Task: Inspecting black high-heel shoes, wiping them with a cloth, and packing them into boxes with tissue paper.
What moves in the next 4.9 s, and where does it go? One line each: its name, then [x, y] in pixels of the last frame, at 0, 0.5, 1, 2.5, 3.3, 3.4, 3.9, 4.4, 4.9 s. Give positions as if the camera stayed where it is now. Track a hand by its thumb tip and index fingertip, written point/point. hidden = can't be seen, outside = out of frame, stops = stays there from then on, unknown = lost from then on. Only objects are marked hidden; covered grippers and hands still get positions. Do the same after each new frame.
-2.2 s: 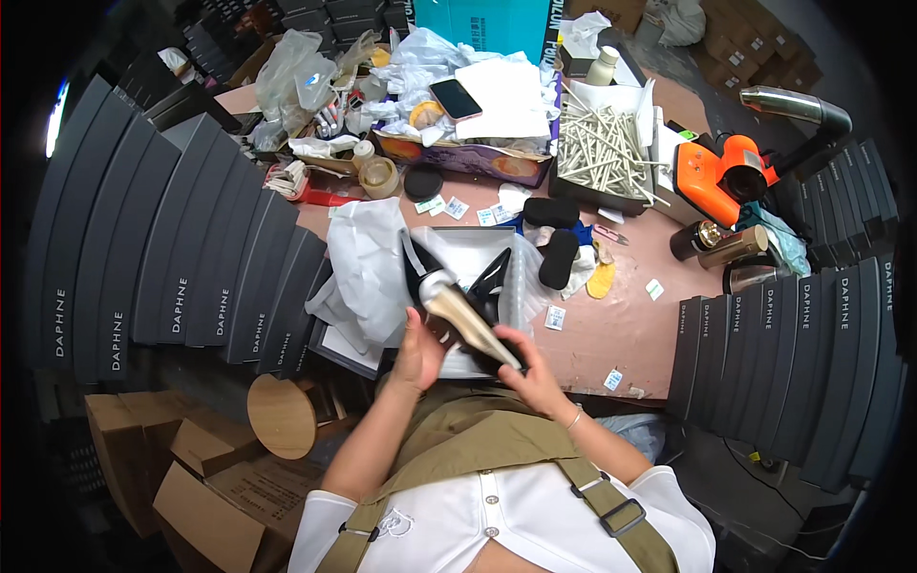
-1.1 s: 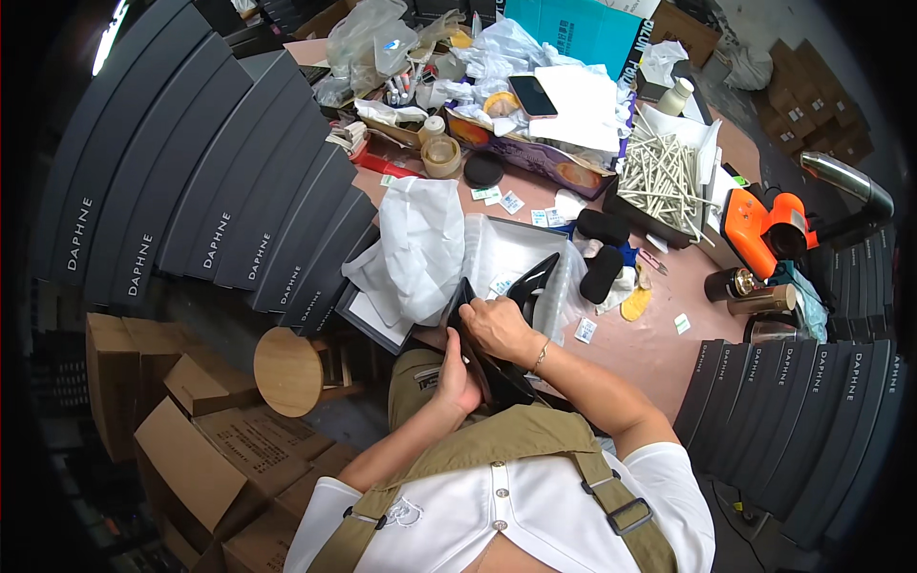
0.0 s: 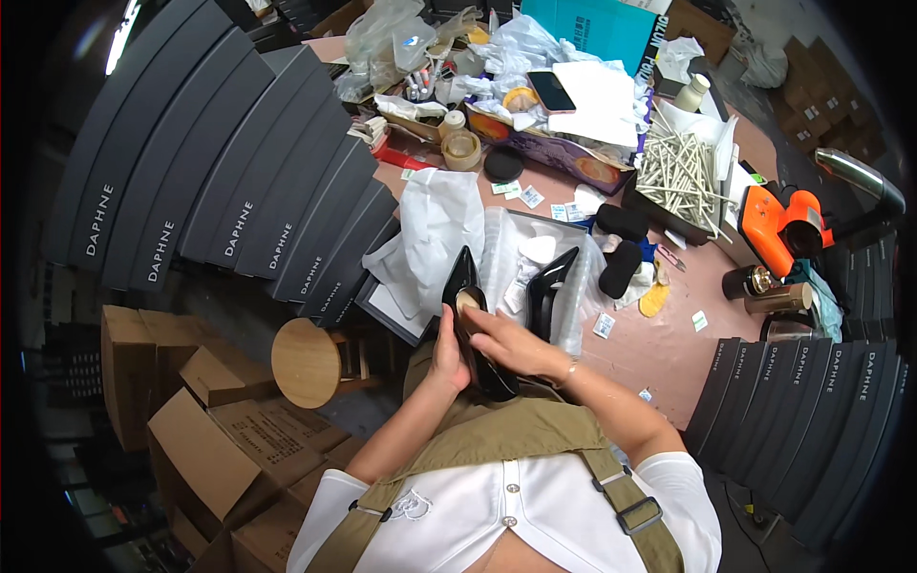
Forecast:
black patent high-heel shoe: [473, 322] [471, 329] [483, 361] [491, 323] [452, 326] [455, 325] [469, 337] [466, 340] [464, 328]
white toe-shaped insert: [537, 248] [537, 248] [537, 248] [537, 248] [529, 247] [529, 249] [465, 323] [458, 318] [459, 310]
left hand: [445, 307]/[480, 303] [450, 281]/[465, 285] [453, 290]/[468, 301] [469, 279]/[484, 290] [397, 289]/[464, 295] [400, 289]/[467, 295] [427, 316]/[473, 310] [441, 317]/[471, 317] [452, 316]/[449, 295]
right hand: [478, 334]/[477, 301] [458, 339]/[465, 340] [493, 352]/[481, 350] [477, 359]/[482, 348] [530, 271]/[540, 247] [532, 266]/[542, 246] [482, 341]/[475, 326] [470, 336]/[475, 324] [555, 248]/[556, 245]

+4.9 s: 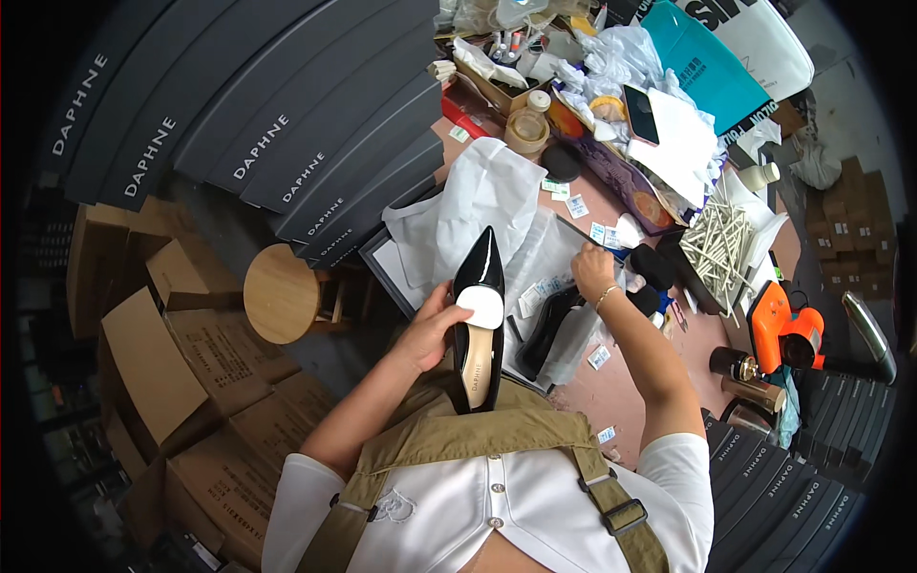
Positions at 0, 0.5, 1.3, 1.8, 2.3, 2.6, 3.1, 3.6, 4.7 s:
black patent high-heel shoe: [479, 325] [480, 334] [494, 359] [498, 346] [485, 321] [494, 329] [514, 345] [524, 353] [523, 365]
black polishing sponge: [642, 302] [642, 302] [642, 302] [642, 302] [642, 302] [642, 302] [642, 302] [642, 302] [584, 338]
white toe-shaped insert: [480, 305] [481, 314] hidden hidden [484, 300] [492, 305] [515, 319] [522, 330] [522, 345]
crumpled white tissue stuffing: [547, 297] [560, 296] hidden hidden [565, 262] [487, 334] [515, 329] hidden hidden
left hand: [472, 310]/[471, 283] [478, 310]/[474, 281] [484, 312]/[486, 291] [503, 319]/[489, 278] [487, 301]/[477, 274] [494, 312]/[488, 280] [514, 328]/[512, 288] [529, 272]/[555, 293] [536, 279]/[559, 309]
right hand: [581, 266]/[583, 262] [565, 293]/[573, 280] [493, 316]/[494, 301] [504, 299]/[502, 255] [556, 271]/[560, 253] [498, 343]/[512, 330] [513, 339]/[544, 306] [559, 330]/[577, 301] [578, 372]/[577, 352]

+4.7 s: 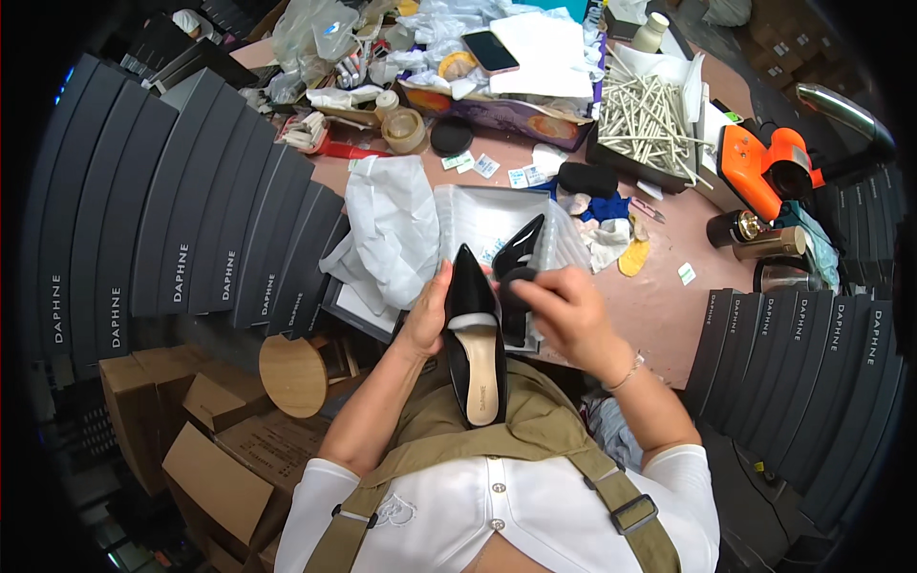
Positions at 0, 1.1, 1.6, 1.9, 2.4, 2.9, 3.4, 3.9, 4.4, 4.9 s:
black patent high-heel shoe: [474, 340] [476, 353] [459, 339] [420, 298] [431, 280] [405, 290] [414, 297] [412, 289] [507, 287] [402, 392]
black polishing sponge: [520, 286] [461, 324] [502, 343] [542, 314] [433, 362] [444, 396] [464, 350] [488, 354] [515, 324] [454, 350]
white toe-shaped insert: [471, 321] hidden [442, 313] hidden hidden hidden hidden hidden hidden hidden
left hand: [442, 256]/[486, 271] [433, 260]/[478, 270] [445, 345]/[460, 337] [409, 292]/[446, 293] [421, 303]/[439, 303] [393, 291]/[425, 281] [401, 289]/[435, 263] [407, 276]/[438, 250] [441, 303]/[453, 269] [442, 333]/[465, 328]
right hand: [530, 322]/[512, 303] [492, 328]/[469, 312] [508, 333]/[498, 306] [547, 307]/[539, 273] [457, 374]/[434, 349] [465, 402]/[440, 389] [481, 364]/[475, 326] [488, 339]/[480, 311] [499, 315]/[503, 282] [471, 354]/[460, 313]

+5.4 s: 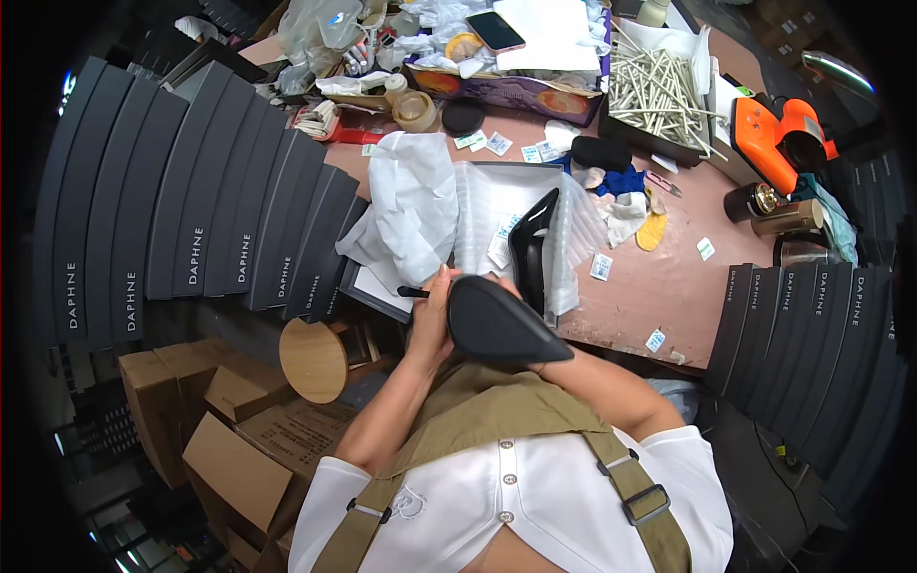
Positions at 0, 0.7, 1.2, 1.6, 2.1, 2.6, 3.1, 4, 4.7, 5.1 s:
black patent high-heel shoe: [494, 322] [376, 232] [389, 237] stops
black patent high-heel shoe: [529, 248] [529, 248] [455, 271] [418, 291] [415, 300] [431, 260] [493, 239] [506, 241] [599, 268] [593, 260]
black polishing sponge: [498, 311] [531, 300] [472, 336] [559, 311] [496, 368] [606, 203] [620, 200] stops
white fabric shoe bag: [414, 201] [414, 201] [414, 201] [414, 201] [414, 201] [414, 201] [414, 201] [417, 196] [464, 219] [406, 160]
left hand: [433, 273]/[460, 277] [376, 255]/[419, 266] [457, 284]/[495, 288] [420, 281]/[452, 271] [425, 273]/[450, 276] [445, 264]/[483, 271] [445, 300]/[451, 293] [412, 194]/[408, 190] [443, 259]/[426, 267] [343, 197]/[349, 184]
right hand: [473, 320]/[463, 296] [518, 292]/[519, 276] [476, 335]/[467, 317] [549, 317]/[547, 291] [488, 348]/[473, 337] [582, 242]/[598, 197] [510, 308]/[517, 264] [512, 316]/[524, 273] [642, 287]/[599, 278] [634, 263]/[593, 256]

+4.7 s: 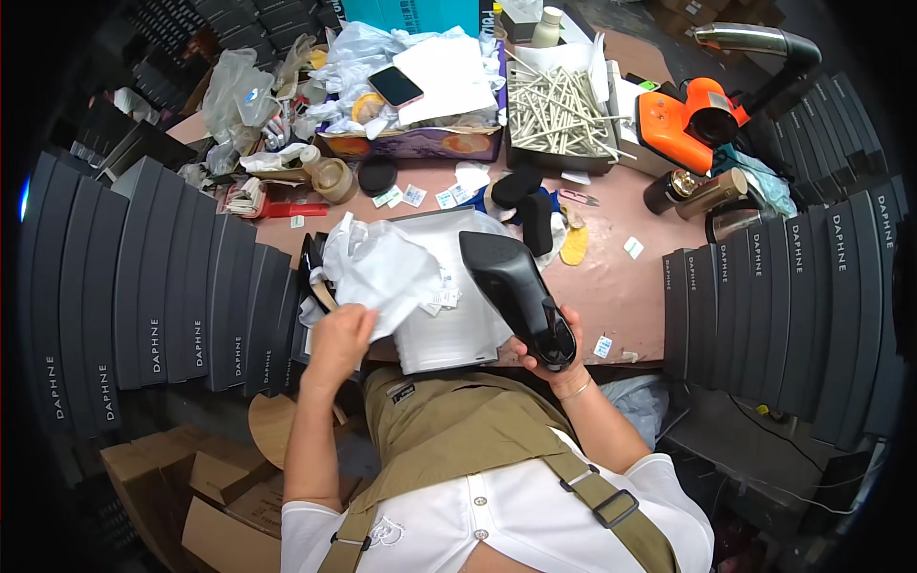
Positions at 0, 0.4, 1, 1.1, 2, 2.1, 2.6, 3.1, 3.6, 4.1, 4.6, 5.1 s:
black patent high-heel shoe: [519, 297] [509, 287] [521, 310] [521, 349] [491, 336] [494, 341] [441, 225] [413, 249] [391, 310] [434, 299] [474, 364] [435, 350]
white fabric shoe bag: [387, 276] [316, 238] [420, 253] [414, 244] [379, 296] [380, 291] [446, 326] [421, 340] [413, 360] [418, 362] [360, 321] [374, 263]
left hand: [375, 316]/[363, 326] [274, 274]/[277, 262] [415, 311]/[430, 291] [414, 298]/[429, 272] [433, 349]/[436, 326] [448, 358]/[454, 336] [518, 415]/[529, 407] [385, 377]/[405, 366] [311, 300]/[338, 281] [366, 324]/[364, 309] [276, 291]/[298, 277] [359, 311]/[364, 294]
right hand: [569, 304]/[525, 305] [556, 284]/[514, 286] [587, 320]/[534, 334] [595, 352]/[540, 356] [508, 325]/[468, 323] [494, 324]/[464, 311] [417, 326]/[408, 292] [423, 349]/[408, 316] [456, 381]/[424, 363] [458, 392]/[440, 360] [517, 400]/[502, 383] [481, 388]/[468, 369]

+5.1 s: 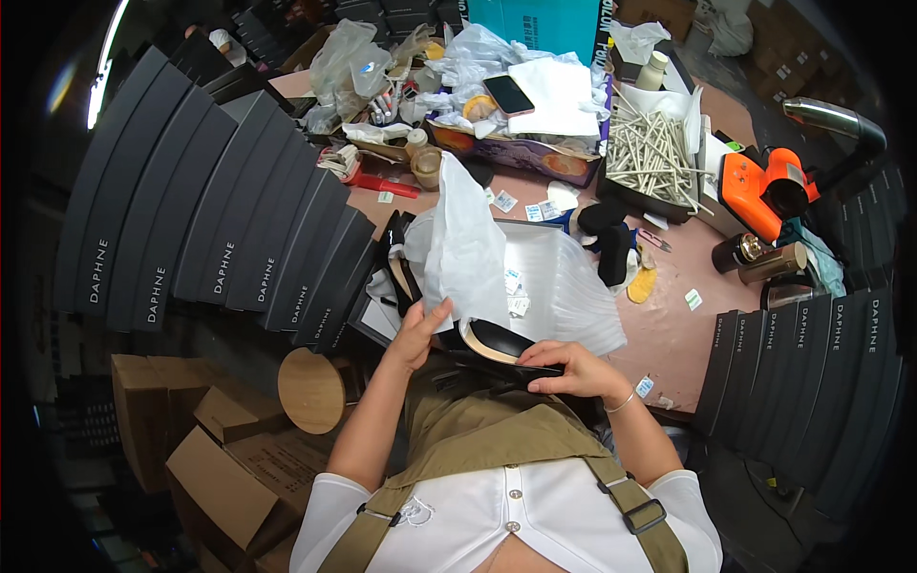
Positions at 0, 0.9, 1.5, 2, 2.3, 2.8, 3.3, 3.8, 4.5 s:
black patent high-heel shoe: [494, 348] [497, 291] stops
white fabric shoe bag: [464, 251] [534, 321] [567, 354] [560, 423] [550, 409] [567, 480] hidden hidden hidden
left hand: [436, 292]/[441, 279] [440, 310]/[443, 292] [525, 314]/[528, 322] [552, 399]/[540, 405] [539, 437]/[530, 437] [436, 431]/[435, 430] [434, 449]/[431, 449] [443, 432]/[442, 430] [385, 388]/[386, 389]
right hand: [534, 390]/[525, 370] [524, 324]/[526, 311] [599, 376]/[589, 380] [564, 450]/[565, 445] [522, 446]/[535, 428] [566, 478]/[569, 477] [557, 463]/[570, 456] [568, 445]/[563, 447] [565, 154]/[578, 144]

